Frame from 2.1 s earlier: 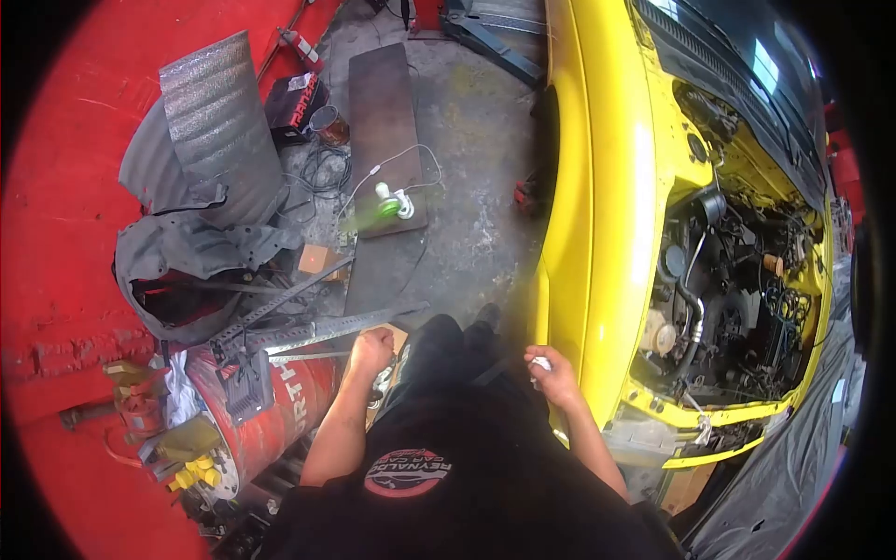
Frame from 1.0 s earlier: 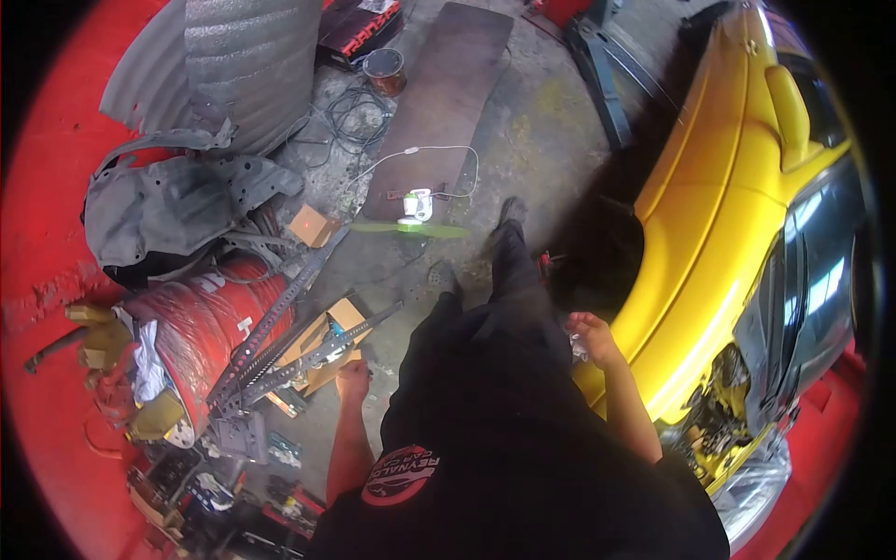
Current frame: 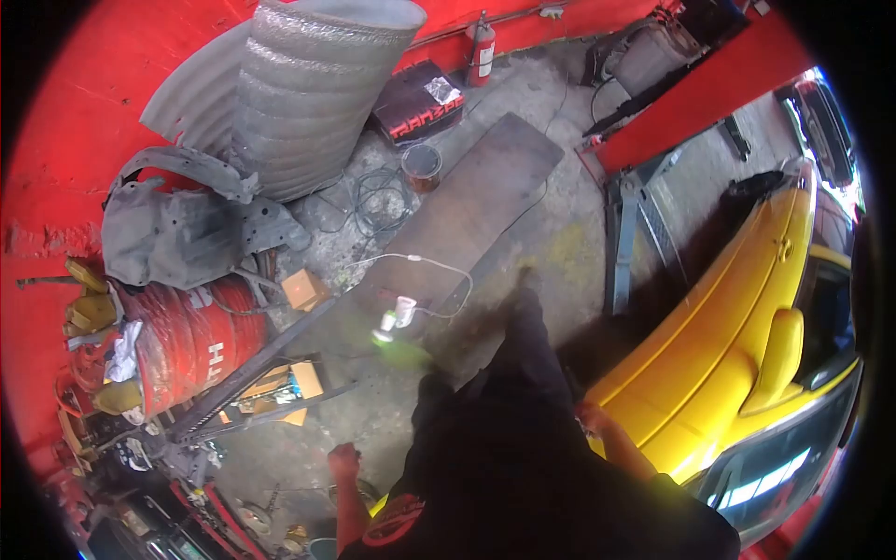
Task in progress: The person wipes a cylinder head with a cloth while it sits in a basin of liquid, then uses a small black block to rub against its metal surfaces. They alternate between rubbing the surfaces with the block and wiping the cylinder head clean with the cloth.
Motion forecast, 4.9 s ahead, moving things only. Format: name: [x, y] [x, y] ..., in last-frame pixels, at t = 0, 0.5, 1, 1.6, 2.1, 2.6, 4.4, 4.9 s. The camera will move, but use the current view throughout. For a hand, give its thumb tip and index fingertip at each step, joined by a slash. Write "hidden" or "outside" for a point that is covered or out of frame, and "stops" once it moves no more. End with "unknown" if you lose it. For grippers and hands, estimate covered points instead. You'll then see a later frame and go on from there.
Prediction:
white cloth: [614, 366] [665, 287] [654, 159] [623, 59] [579, 50] [557, 38] [555, 38] hidden
left hand: [356, 449]/[352, 454] [430, 403]/[432, 411] [494, 321]/[486, 324] [563, 270]/[560, 278] [654, 220]/[657, 230] [702, 205]/[707, 204] [688, 172]/[693, 171] [702, 192]/[706, 191]
right hand: [566, 414]/[563, 411] [661, 266]/[660, 272] [661, 169]/[661, 174] [614, 47]/[612, 48] [575, 44]/[576, 48] [556, 33]/[550, 33] [551, 30]/[548, 32] [560, 26]/[565, 25]

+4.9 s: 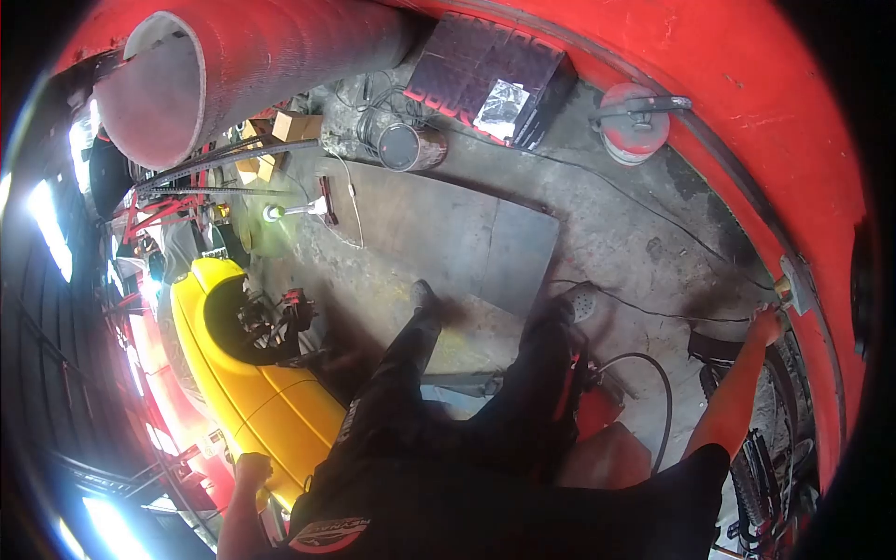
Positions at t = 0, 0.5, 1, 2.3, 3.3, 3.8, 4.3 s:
white cloth: hidden hidden hidden [256, 311] [194, 260] [190, 208] [186, 183]
small black block: hidden hidden hidden hidden [169, 353] [156, 279] [157, 246]
black power cord: [672, 315] [637, 354] hidden hidden hidden hidden hidden
left hand: [265, 465]/[266, 469] [275, 464]/[270, 467] [296, 464]/[299, 465] [217, 414]/[218, 411] [169, 354]/[170, 353] [157, 281]/[156, 278] [156, 247]/[157, 245]
right hand: [779, 307]/[784, 320] [701, 340]/[703, 340] [705, 303]/[718, 308] [254, 314]/[258, 307] [192, 261]/[196, 256] [190, 211]/[194, 208] [185, 184]/[189, 182]

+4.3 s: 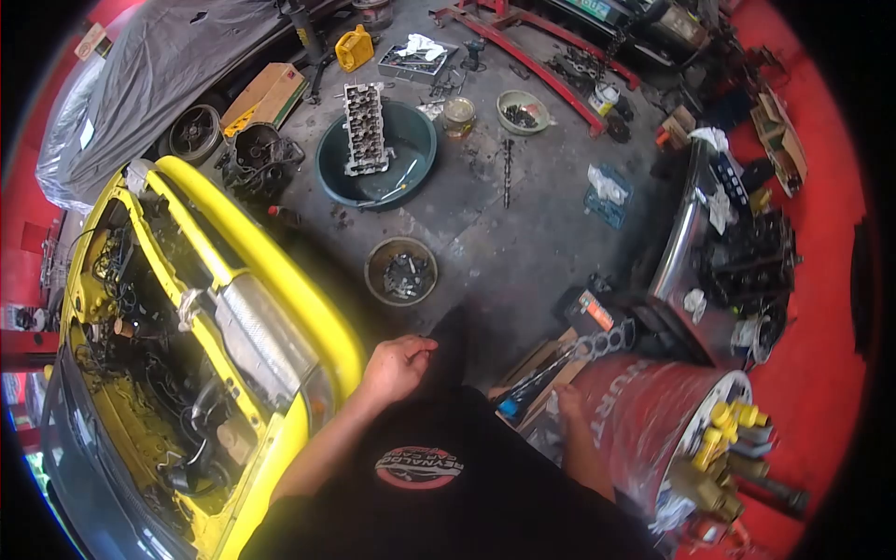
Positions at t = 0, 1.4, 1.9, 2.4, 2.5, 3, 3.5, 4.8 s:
white cloth: [553, 403] [447, 28] [355, 60] [353, 71] [353, 71] [354, 77] stops
left hand: [426, 355]/[433, 346] [376, 137]/[373, 141] [384, 128]/[382, 133] [350, 186]/[353, 191] [347, 192]/[350, 197] [372, 173]/[374, 177] [375, 124]/[373, 131] [349, 106]/[350, 108]
right hand: [554, 385]/[553, 386] [434, 29]/[436, 32] [351, 65]/[349, 63] [351, 76]/[351, 77] [351, 75]/[351, 76] [344, 73]/[342, 78] stops

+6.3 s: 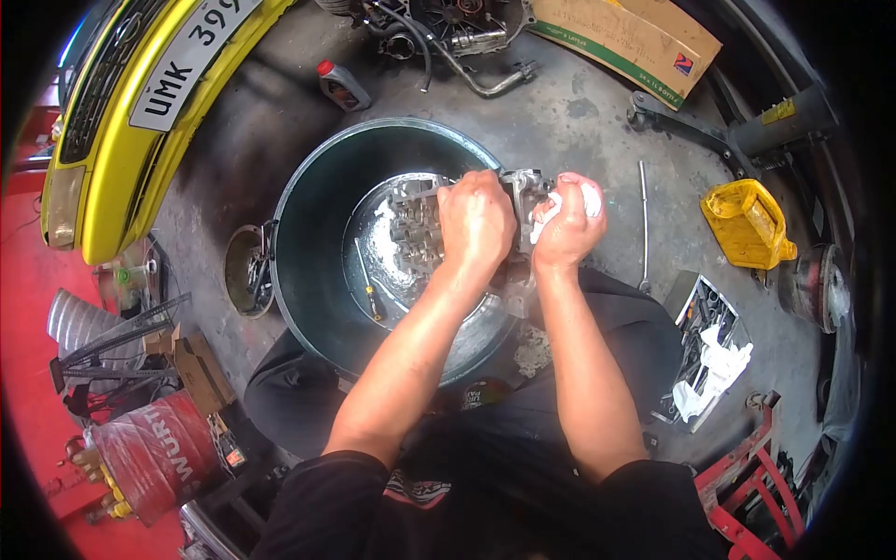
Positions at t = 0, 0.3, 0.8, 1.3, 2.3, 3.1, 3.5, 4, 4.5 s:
small black block: hidden hidden hidden [474, 181] [478, 168] [479, 171] [426, 183] [383, 195] [353, 204]
aluminium cylinder head: [483, 235] [485, 234] [478, 235] [474, 235] [472, 237] [466, 239] [452, 237] [446, 226] [450, 236]
left hand: [494, 195]/[492, 199] [476, 199]/[474, 201] [461, 193]/[458, 193] [472, 170]/[477, 171] [473, 175]/[473, 167] [480, 178]/[479, 179] [360, 198]/[345, 184] [366, 193]/[364, 190] [353, 209]/[351, 199]

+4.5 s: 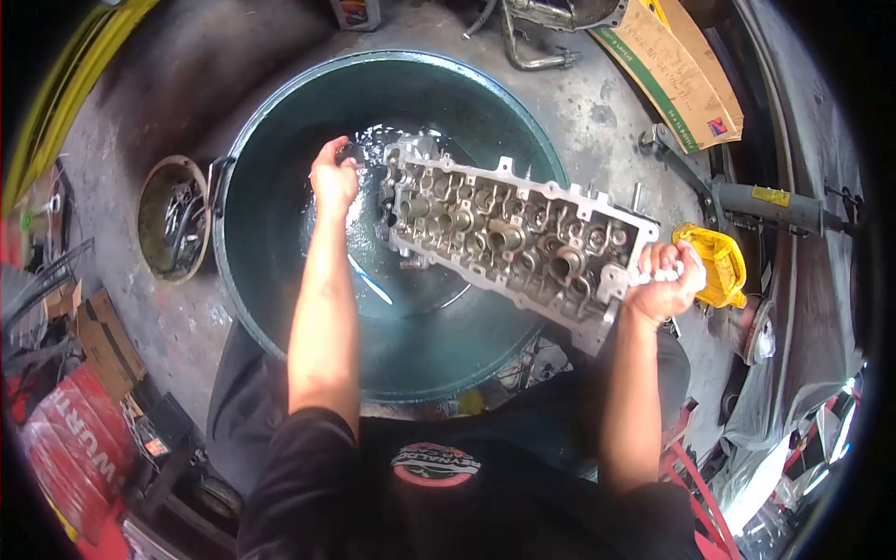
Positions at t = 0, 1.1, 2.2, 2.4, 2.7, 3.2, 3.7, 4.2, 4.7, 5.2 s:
small black block: [350, 153] [519, 194] [547, 207] [549, 212] [556, 213] [544, 210] [521, 195] [506, 190] [508, 168] hidden
aluminium cylinder head: [511, 241] [603, 274] [615, 281] [623, 281] [624, 284] [613, 281] [582, 269] [556, 261] [519, 248] [508, 238]
left hand: [350, 159]/[347, 145] [511, 195]/[519, 182] [546, 197]/[542, 184] [543, 201]/[542, 188] [547, 206]/[556, 192] [539, 207]/[546, 195] [515, 195]/[517, 186] [506, 188]/[510, 182] [500, 187]/[508, 177] [442, 173]/[446, 172]

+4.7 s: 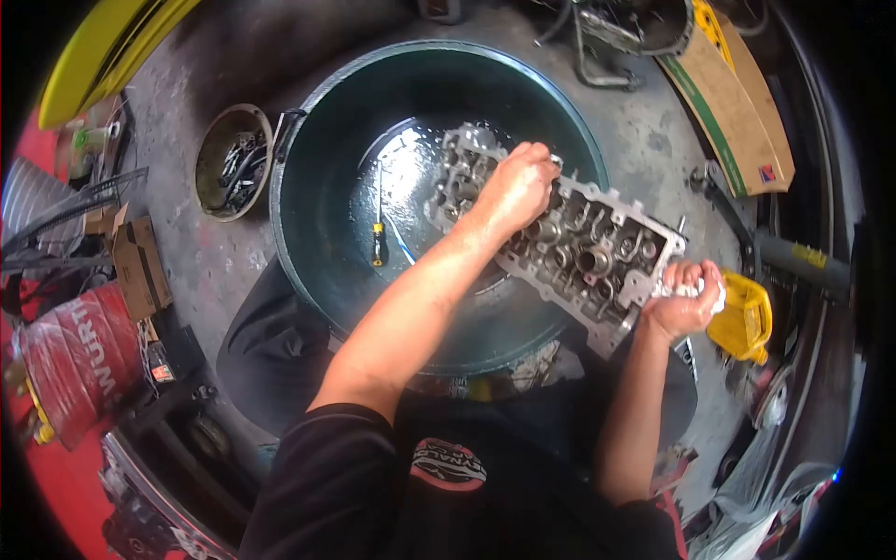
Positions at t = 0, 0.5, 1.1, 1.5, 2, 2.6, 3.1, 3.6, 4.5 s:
small black block: [554, 165] hidden hidden hidden [479, 157] [491, 160] hidden hidden [446, 128]
left hand: [544, 182]/[554, 174] [495, 162]/[499, 161] [460, 145]/[463, 146] [492, 169]/[500, 158] [471, 161]/[478, 151] [480, 161]/[488, 158] [473, 161]/[476, 161] [486, 161]/[492, 150] [440, 128]/[441, 123]

